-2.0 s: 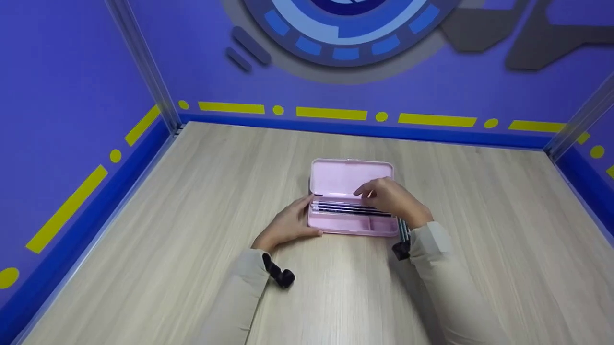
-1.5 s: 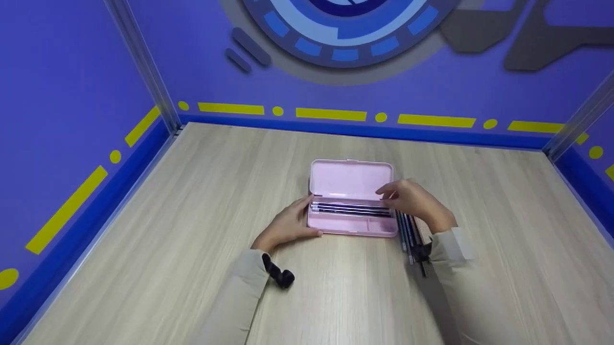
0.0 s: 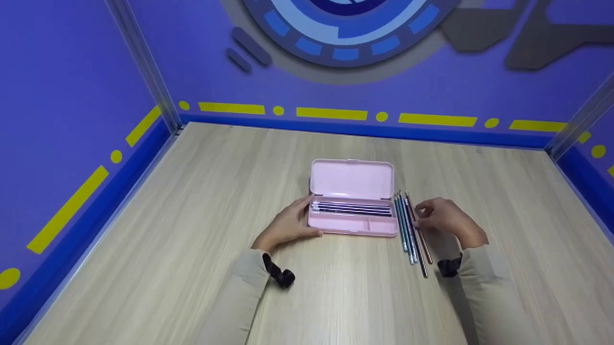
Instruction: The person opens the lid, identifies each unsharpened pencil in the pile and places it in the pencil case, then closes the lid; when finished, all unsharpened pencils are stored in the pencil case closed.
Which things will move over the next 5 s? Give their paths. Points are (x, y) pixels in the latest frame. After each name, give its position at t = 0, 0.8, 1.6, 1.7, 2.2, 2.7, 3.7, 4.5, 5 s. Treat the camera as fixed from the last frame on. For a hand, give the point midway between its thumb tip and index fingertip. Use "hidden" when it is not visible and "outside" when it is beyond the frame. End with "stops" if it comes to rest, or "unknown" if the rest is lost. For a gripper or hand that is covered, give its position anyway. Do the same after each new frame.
red unsharpened pencil: (419, 228) (423, 224) (414, 203) (412, 200) (391, 194) (373, 193) (350, 207) (352, 212) (352, 212)
right hand: (417, 220) (420, 218) (413, 200) (410, 198) (390, 195) (372, 195) (353, 207) (381, 203) (408, 208)

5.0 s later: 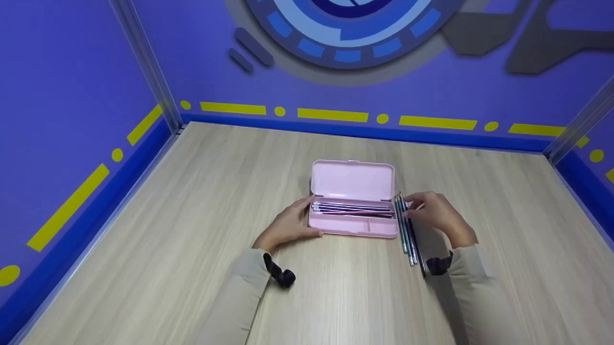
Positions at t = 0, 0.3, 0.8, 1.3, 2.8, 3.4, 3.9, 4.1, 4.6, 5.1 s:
black unsharpened pencil: (415, 241) (415, 241) (417, 239) (418, 235) (422, 227) (411, 204) (385, 194) (374, 191) (355, 197) (352, 207)
right hand: (408, 210) (414, 220) (415, 224) (414, 222) (417, 215) (406, 196) (379, 191) (368, 192) (347, 199) (346, 202)

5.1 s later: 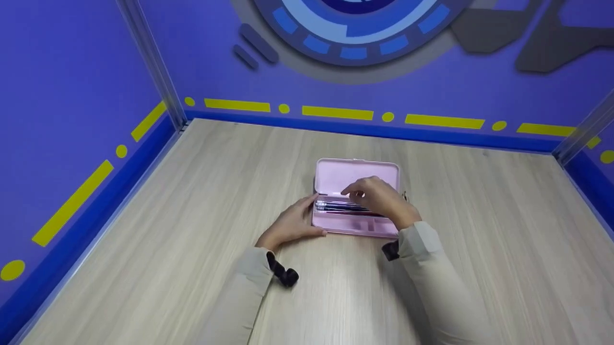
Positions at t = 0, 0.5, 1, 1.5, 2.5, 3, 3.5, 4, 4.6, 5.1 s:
pink pencil case with hinged lid: (358, 198) (358, 198) (358, 198) (358, 198) (358, 198) (359, 200) (359, 208) (358, 213) stops
right hand: (351, 201) (359, 196) (379, 180) (393, 172) (409, 167) (408, 173) (403, 192) (398, 212) (393, 227) (391, 232)

